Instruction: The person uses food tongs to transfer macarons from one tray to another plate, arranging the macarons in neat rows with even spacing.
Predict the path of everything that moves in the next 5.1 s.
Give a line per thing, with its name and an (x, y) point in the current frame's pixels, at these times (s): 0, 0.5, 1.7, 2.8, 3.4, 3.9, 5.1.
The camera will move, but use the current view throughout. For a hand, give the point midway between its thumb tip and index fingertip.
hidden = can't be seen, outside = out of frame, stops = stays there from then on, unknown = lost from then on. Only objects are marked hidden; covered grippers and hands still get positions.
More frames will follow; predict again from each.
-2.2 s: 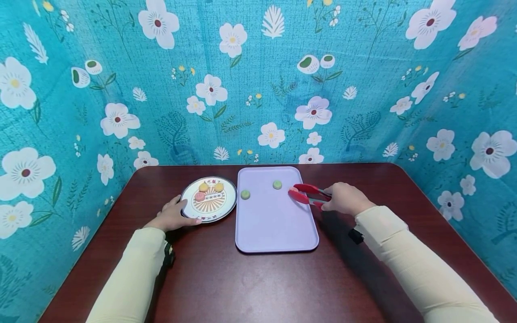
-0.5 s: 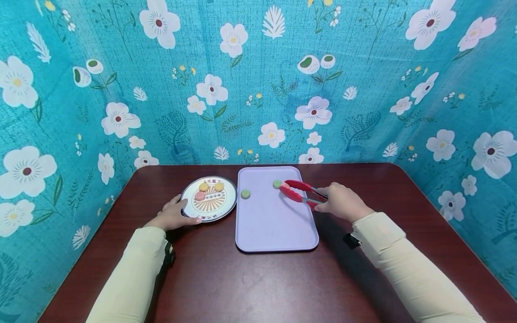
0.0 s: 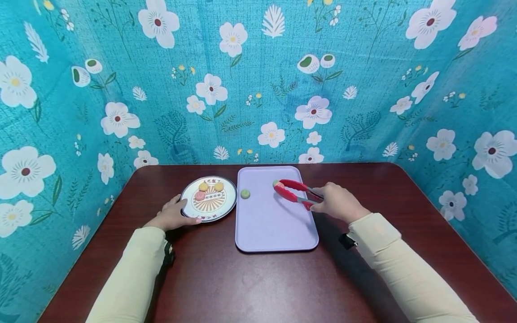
red food tongs: (300, 194) (294, 194) (281, 194) (270, 190) (265, 188) (259, 190) (249, 191)
pink macaron: (278, 185) (273, 185) (260, 185) (249, 181) (244, 180) (239, 182) (229, 184)
right hand: (316, 202) (310, 202) (298, 202) (286, 198) (281, 197) (275, 197) (265, 198)

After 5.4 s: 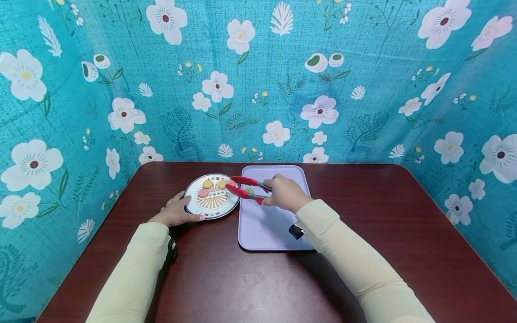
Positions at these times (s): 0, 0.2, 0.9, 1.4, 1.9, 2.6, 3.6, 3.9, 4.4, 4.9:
red food tongs: (250, 190) (249, 190) (245, 190) (243, 190) (242, 191) (239, 193) stops
pink macaron: (230, 183) (228, 184) (226, 184) (224, 185) (222, 186) (221, 189) stops
right hand: (267, 197) (265, 197) (262, 196) (261, 197) (259, 198) (256, 200) (255, 204) stops

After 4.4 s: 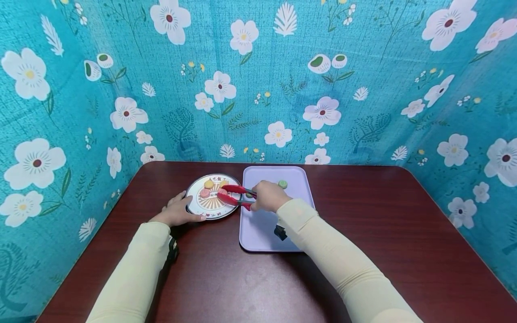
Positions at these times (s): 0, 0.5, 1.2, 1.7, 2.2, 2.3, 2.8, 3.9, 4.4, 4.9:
red food tongs: (240, 196) (240, 196) (239, 196) (239, 195) (239, 193) (240, 193) (244, 192) (261, 193) (266, 194) (270, 195)
right hand: (256, 207) (256, 207) (257, 207) (256, 206) (257, 204) (258, 202) (261, 199) (278, 201) (283, 201) (287, 204)

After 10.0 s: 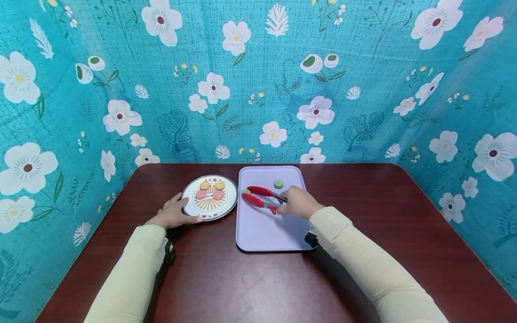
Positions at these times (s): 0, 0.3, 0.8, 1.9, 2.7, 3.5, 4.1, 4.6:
red food tongs: (266, 199) (265, 199) (265, 199) (269, 199) (267, 198) (260, 197) (254, 197) (250, 197)
green macaron: (246, 192) (246, 192) (245, 192) (248, 190) (245, 189) (238, 188) (232, 187) (228, 188)
right hand: (282, 210) (281, 210) (281, 208) (286, 208) (284, 209) (276, 208) (272, 205) (267, 206)

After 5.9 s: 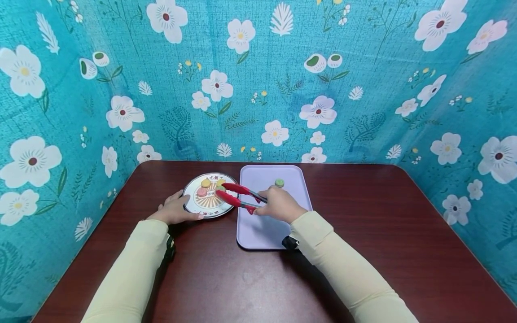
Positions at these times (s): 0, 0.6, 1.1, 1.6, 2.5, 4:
red food tongs: (242, 197) (237, 198) (234, 200) (231, 202) (225, 204) (219, 205)
green macaron: (220, 188) (216, 190) (213, 191) (211, 194) (205, 197) (200, 200)
right hand: (259, 206) (255, 207) (252, 209) (250, 211) (243, 215) (237, 216)

